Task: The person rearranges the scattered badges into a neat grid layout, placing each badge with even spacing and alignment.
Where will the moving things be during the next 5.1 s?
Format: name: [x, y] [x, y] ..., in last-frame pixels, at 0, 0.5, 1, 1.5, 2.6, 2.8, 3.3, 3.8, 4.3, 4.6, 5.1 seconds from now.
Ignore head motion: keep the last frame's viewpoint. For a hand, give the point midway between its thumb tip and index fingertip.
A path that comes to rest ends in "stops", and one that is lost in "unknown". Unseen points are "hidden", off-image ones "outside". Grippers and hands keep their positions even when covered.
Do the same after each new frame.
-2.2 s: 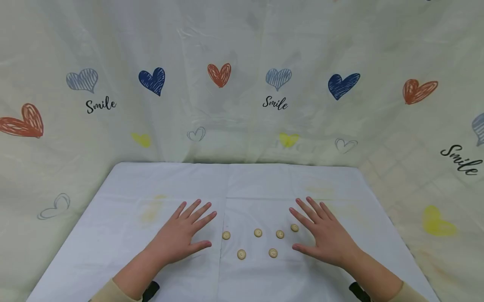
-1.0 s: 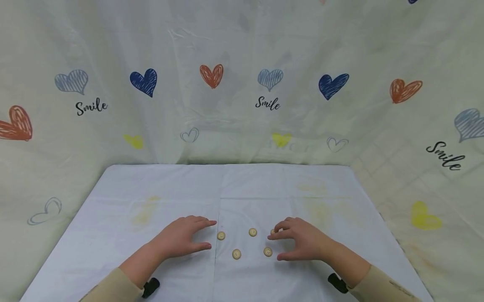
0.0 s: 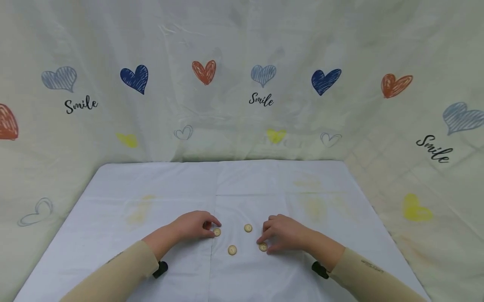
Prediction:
round tan badge: [262, 247] [262, 247] [262, 239] [252, 222] [226, 201] stops
right hand: [269, 250] [269, 250] [268, 243] [259, 225] [231, 203] [231, 202] [231, 200] [235, 202] [259, 209] [280, 215] [289, 219]

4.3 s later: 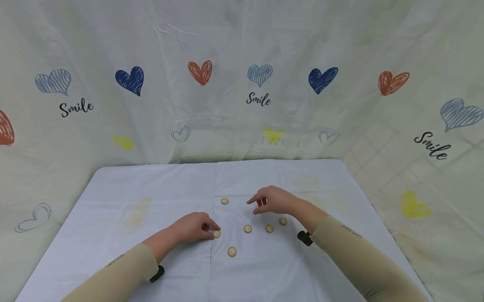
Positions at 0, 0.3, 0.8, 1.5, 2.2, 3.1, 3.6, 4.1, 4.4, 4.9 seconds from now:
round tan badge: [283, 221] [283, 221] [283, 221] [283, 221] [281, 218] [265, 206] [252, 199] stops
right hand: [257, 210] [279, 215] [289, 219] [289, 223] [288, 221] [272, 208] [259, 201] stops

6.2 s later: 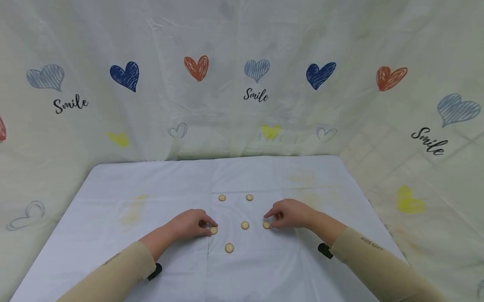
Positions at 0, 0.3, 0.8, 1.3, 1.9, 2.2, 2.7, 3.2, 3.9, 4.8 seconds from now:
round tan badge: [266, 225] [266, 225] [266, 225] [268, 222] [272, 209] [274, 202] [273, 196] stops
right hand: [275, 224] [274, 227] [274, 227] [276, 224] [280, 213] [282, 205] [280, 198] [279, 197] [277, 199] [254, 223]

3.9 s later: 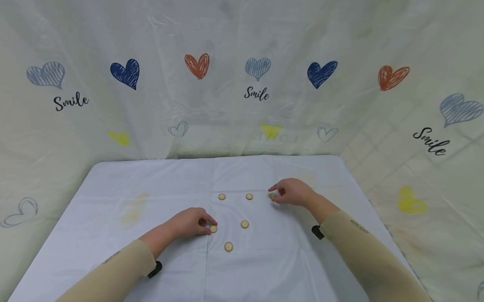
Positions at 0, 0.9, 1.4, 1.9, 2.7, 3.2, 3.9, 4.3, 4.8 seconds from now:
round tan badge: [244, 224] [244, 224] [245, 224] [244, 224] [257, 214] [278, 209] stops
right hand: [277, 198] [254, 222] [251, 226] [251, 226] [265, 216] [285, 211] [285, 211] [284, 211] [272, 217]

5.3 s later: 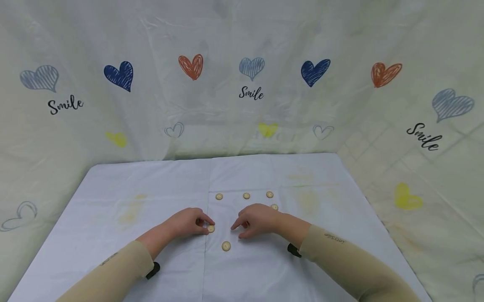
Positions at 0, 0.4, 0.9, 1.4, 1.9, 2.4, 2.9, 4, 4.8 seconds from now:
round tan badge: [226, 246] [226, 246] [225, 246] [226, 242] [237, 225] [250, 203] [247, 207] stops
right hand: [242, 235] [233, 246] [231, 248] [232, 244] [244, 227] [256, 205] [254, 209] [254, 204] [281, 206]

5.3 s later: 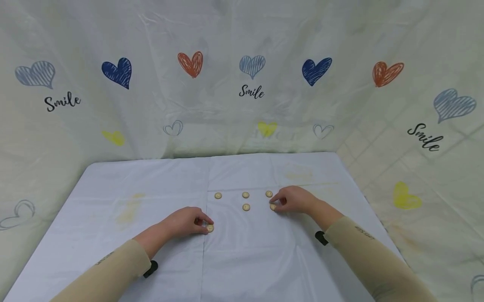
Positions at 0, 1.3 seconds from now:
round tan badge: [210, 227] [212, 210]
left hand: [216, 230] [218, 213]

